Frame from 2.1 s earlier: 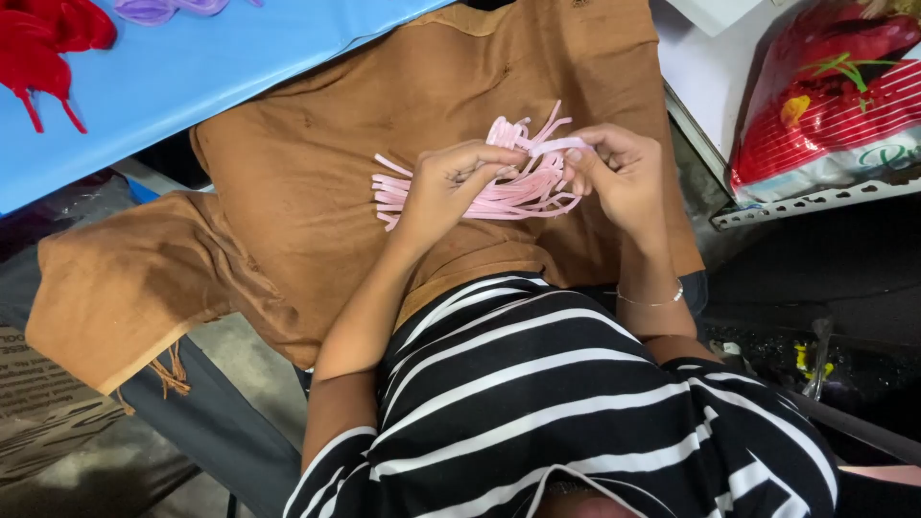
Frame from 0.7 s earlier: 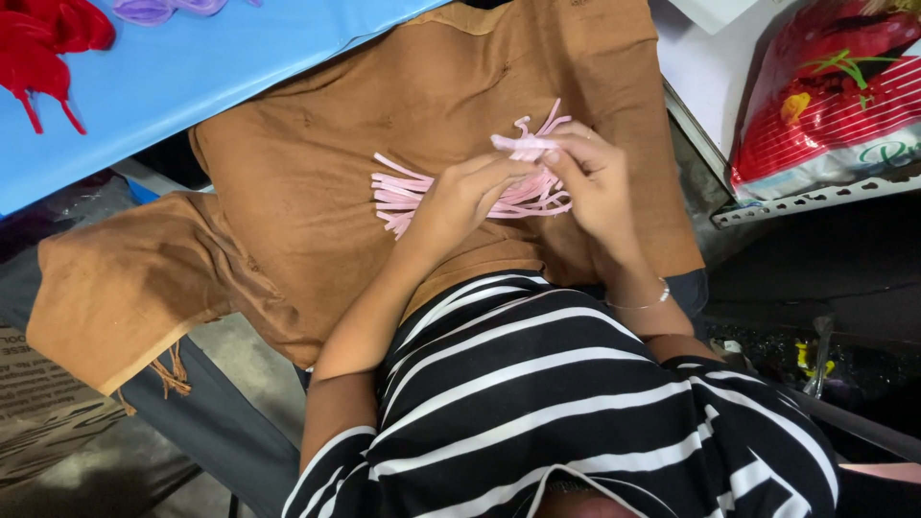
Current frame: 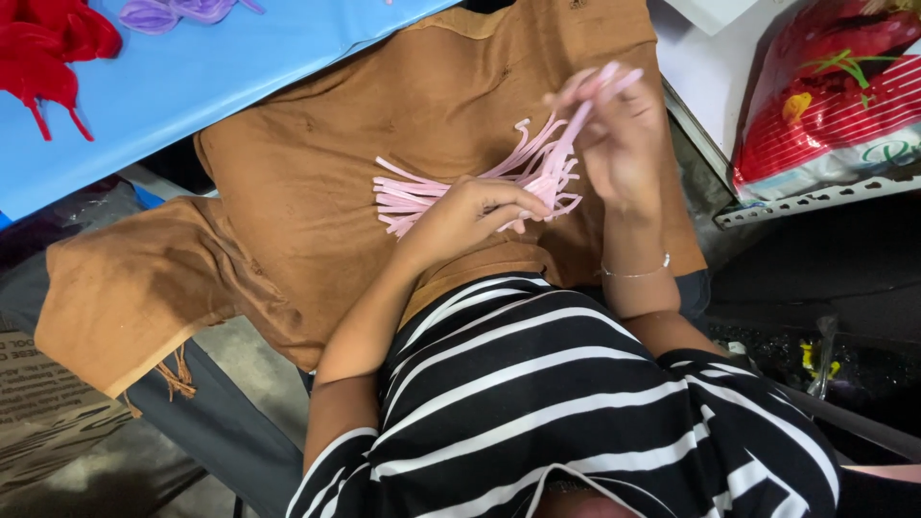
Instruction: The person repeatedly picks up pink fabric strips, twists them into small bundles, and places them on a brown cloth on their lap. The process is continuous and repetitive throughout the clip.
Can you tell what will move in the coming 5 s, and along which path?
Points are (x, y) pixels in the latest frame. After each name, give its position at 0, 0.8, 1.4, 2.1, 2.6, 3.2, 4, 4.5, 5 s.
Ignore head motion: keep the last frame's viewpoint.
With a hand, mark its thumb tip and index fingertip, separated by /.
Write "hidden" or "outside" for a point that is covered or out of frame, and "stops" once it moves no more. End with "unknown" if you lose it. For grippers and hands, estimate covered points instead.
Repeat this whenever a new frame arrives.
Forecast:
small twisted bundle of pink strips: (561, 150) (593, 128) (582, 117) (591, 148) (572, 107) (551, 112) (515, 194) (495, 206) (482, 194)
left hand: (530, 213)/(548, 215) (523, 179)/(547, 179) (504, 172)/(529, 167) (511, 179)/(525, 168) (499, 177)/(526, 168) (493, 164)/(504, 140) (484, 163)/(492, 171) (479, 200)/(481, 200) (457, 190)/(460, 181)
right hand: (598, 90)/(581, 99) (715, 43)/(682, 56) (518, 157)/(511, 130) (529, 146)/(525, 147) (517, 134)/(516, 140) (514, 126)/(507, 127) (703, 115)/(662, 175) (502, 207)/(501, 209) (477, 197)/(480, 191)

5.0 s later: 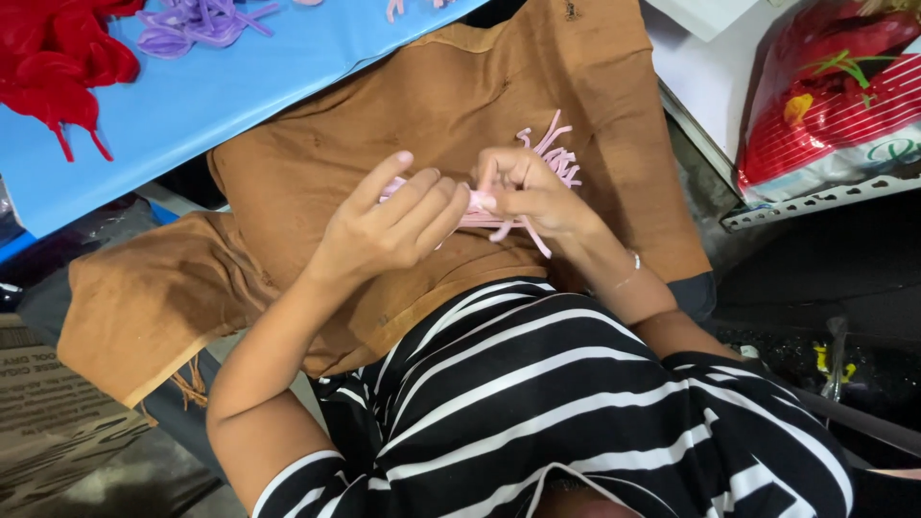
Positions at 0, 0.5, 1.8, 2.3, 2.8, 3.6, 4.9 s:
small twisted bundle of pink strips: (484, 201) (436, 212) (500, 203) (481, 188) (478, 176) (527, 136) (499, 164)
left hand: (458, 198)/(462, 189) (435, 213)/(429, 215) (472, 192)/(478, 188) (471, 205)/(467, 203) (475, 187)/(469, 161) (486, 191)/(509, 172) (474, 150)/(425, 103)
right hand: (480, 205)/(482, 199) (457, 227)/(440, 227) (500, 211)/(496, 217) (482, 212)/(490, 212) (485, 182)/(490, 177) (528, 117)/(518, 127) (497, 179)/(500, 185)

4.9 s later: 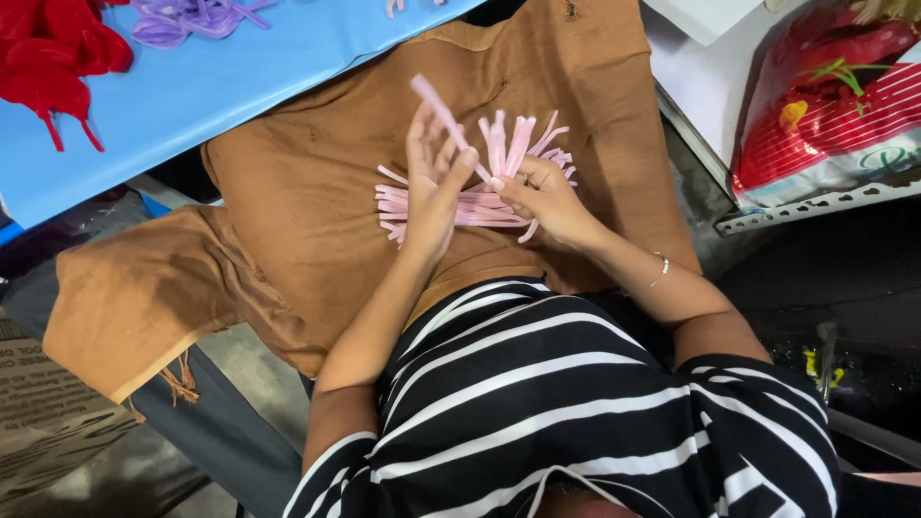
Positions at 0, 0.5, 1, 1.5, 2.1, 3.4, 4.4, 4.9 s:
left hand: (472, 151)/(423, 103) (488, 158)/(478, 136) (469, 148)/(477, 129) (488, 159)/(473, 104) (491, 155)/(483, 130) (458, 140)/(474, 112) (491, 160)/(504, 133) (513, 176)/(511, 145)
right hand: (494, 181)/(497, 187) (492, 174)/(502, 188) (488, 189)/(494, 195) (495, 172)/(501, 192) (500, 166)/(501, 156) (473, 185)/(462, 177) (499, 167)/(493, 168) (520, 147)/(521, 139)

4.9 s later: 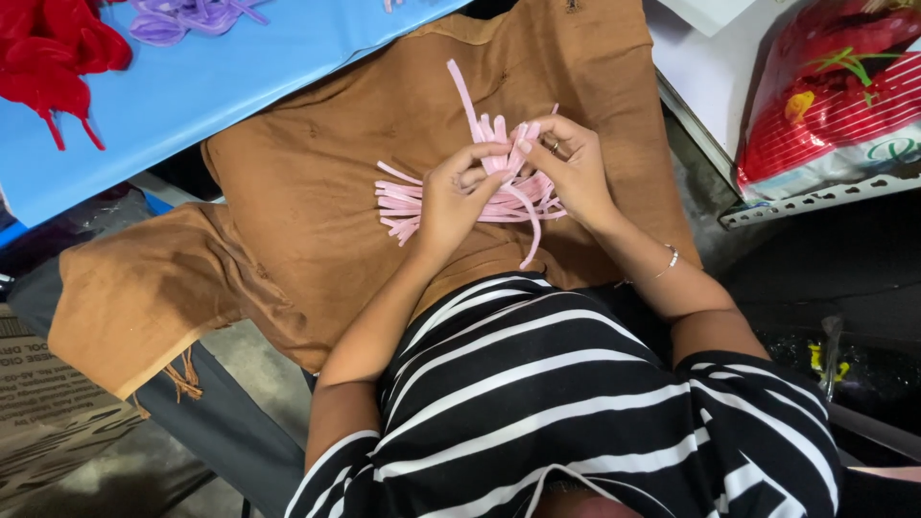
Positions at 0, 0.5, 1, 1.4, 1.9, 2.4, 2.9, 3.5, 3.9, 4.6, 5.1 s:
small twisted bundle of pink strips: (504, 152) (486, 161) (505, 156) (506, 151) (502, 148) (513, 160) (480, 152) (511, 168) (460, 136) (509, 175) (514, 179)
left hand: (511, 171)/(508, 139) (484, 153)/(480, 126) (516, 176)/(509, 149) (513, 180)/(524, 166) (510, 174)/(515, 157) (524, 189)/(538, 170) (504, 166)/(508, 139) (532, 201)/(544, 172) (484, 154)/(480, 115) (514, 205)/(530, 174) (526, 209)/(539, 191)
right hand: (518, 140)/(519, 133) (517, 149)/(524, 138) (518, 151)/(516, 146) (514, 149)/(517, 143) (522, 137)/(522, 130) (526, 141)/(527, 141) (524, 179)/(527, 179) (527, 150)/(528, 136) (510, 167)/(504, 159) (536, 145)/(540, 157) (529, 163)/(533, 151)

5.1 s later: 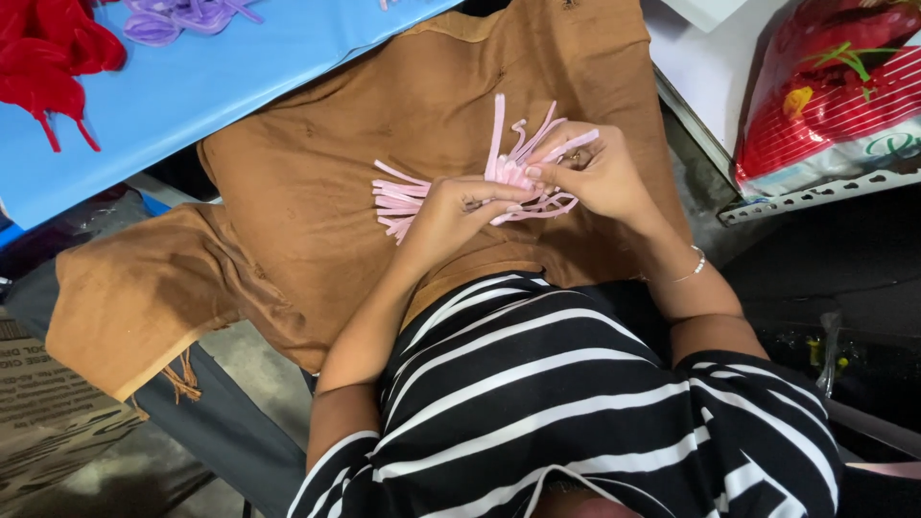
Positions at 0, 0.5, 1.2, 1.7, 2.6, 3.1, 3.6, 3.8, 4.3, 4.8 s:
small twisted bundle of pink strips: (512, 177) (518, 197) (537, 234) (537, 218) (530, 236) (512, 206) (507, 176) (506, 175) (509, 196) (477, 161)
left hand: (525, 207)/(538, 189) (542, 224)/(555, 183) (552, 274)/(578, 235) (549, 246)/(571, 209) (534, 268)/(561, 239) (511, 227)/(519, 184) (524, 186)/(514, 153) (529, 184)/(521, 158) (524, 204)/(523, 188) (482, 154)/(485, 136)
right hand: (528, 160)/(531, 149) (529, 168)/(524, 154) (583, 237)/(528, 205) (536, 160)/(532, 157) (546, 229)/(528, 208) (526, 187)/(529, 187) (531, 159)/(530, 165) (527, 162)/(528, 163) (530, 154)/(534, 147) (501, 171)/(487, 171)

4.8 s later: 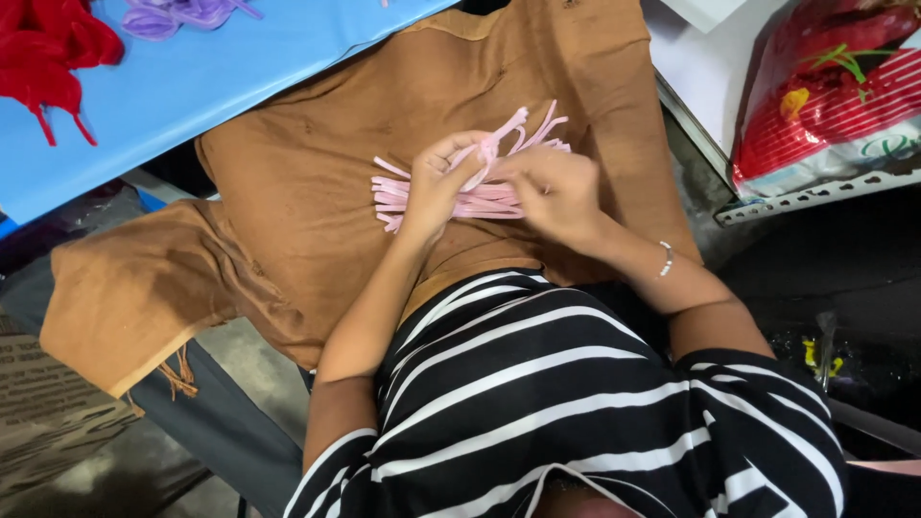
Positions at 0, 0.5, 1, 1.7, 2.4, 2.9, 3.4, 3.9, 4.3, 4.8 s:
small twisted bundle of pink strips: (478, 158) (508, 198) (495, 189) (491, 157) (468, 171) (473, 144) (476, 159) (476, 173) (484, 226) (462, 150)
left hand: (483, 151)/(486, 134) (516, 191)/(522, 181) (508, 195)/(511, 181) (493, 156)/(498, 148) (491, 168)/(498, 162) (470, 133)/(473, 118) (487, 158)/(484, 155) (495, 166)/(496, 162) (502, 216)/(502, 216) (483, 162)/(470, 109)
right hand: (502, 168)/(488, 169) (531, 168)/(542, 147) (506, 164)/(500, 139) (508, 143)/(536, 122) (483, 148)/(490, 158) (485, 119)/(513, 113) (495, 148)/(489, 134) (497, 165)/(504, 156) (498, 227)/(496, 225) (480, 186)/(477, 184)

